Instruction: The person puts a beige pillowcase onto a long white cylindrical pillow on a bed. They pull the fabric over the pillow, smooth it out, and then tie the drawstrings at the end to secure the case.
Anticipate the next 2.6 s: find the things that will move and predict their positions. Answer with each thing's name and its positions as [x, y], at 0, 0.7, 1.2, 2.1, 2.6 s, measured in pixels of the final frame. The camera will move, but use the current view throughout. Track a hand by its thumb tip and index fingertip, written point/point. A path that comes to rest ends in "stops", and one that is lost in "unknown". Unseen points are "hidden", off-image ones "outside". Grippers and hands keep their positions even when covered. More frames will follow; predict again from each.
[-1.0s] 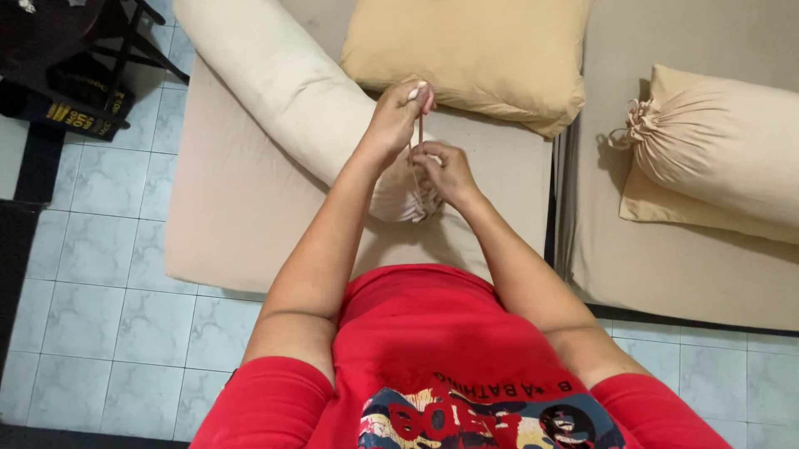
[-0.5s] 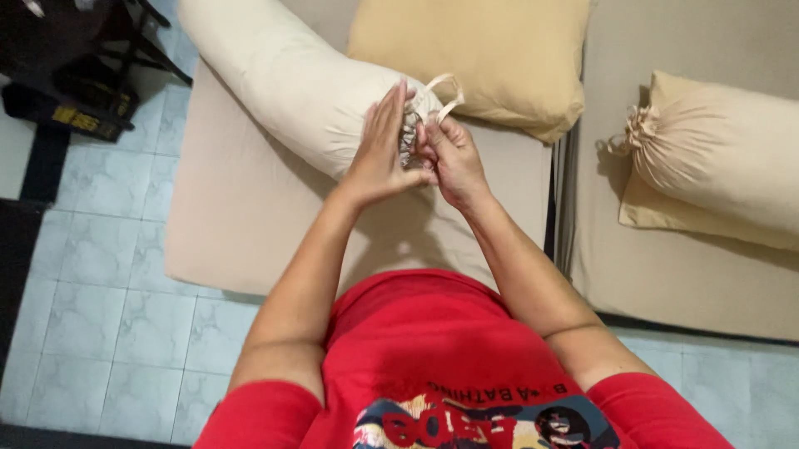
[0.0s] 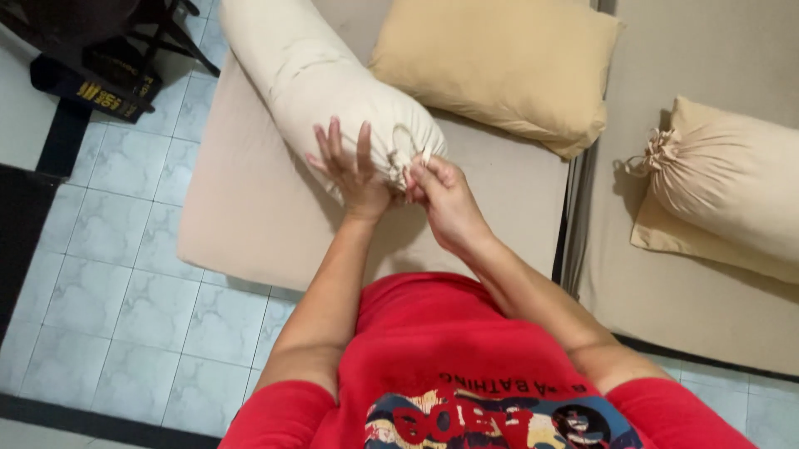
long cream bolster pillow in drawstring case: [320, 85] [325, 95] [315, 101] [331, 102] [333, 96]
left hand: [396, 144]/[371, 119] [422, 194]/[428, 191] [416, 202]/[424, 190] [443, 165]/[448, 170] [455, 160]/[460, 163]
right hand: [412, 158]/[407, 178] [427, 147]/[423, 168] [447, 150]/[440, 169] [478, 139]/[489, 142] [457, 166]/[456, 164]

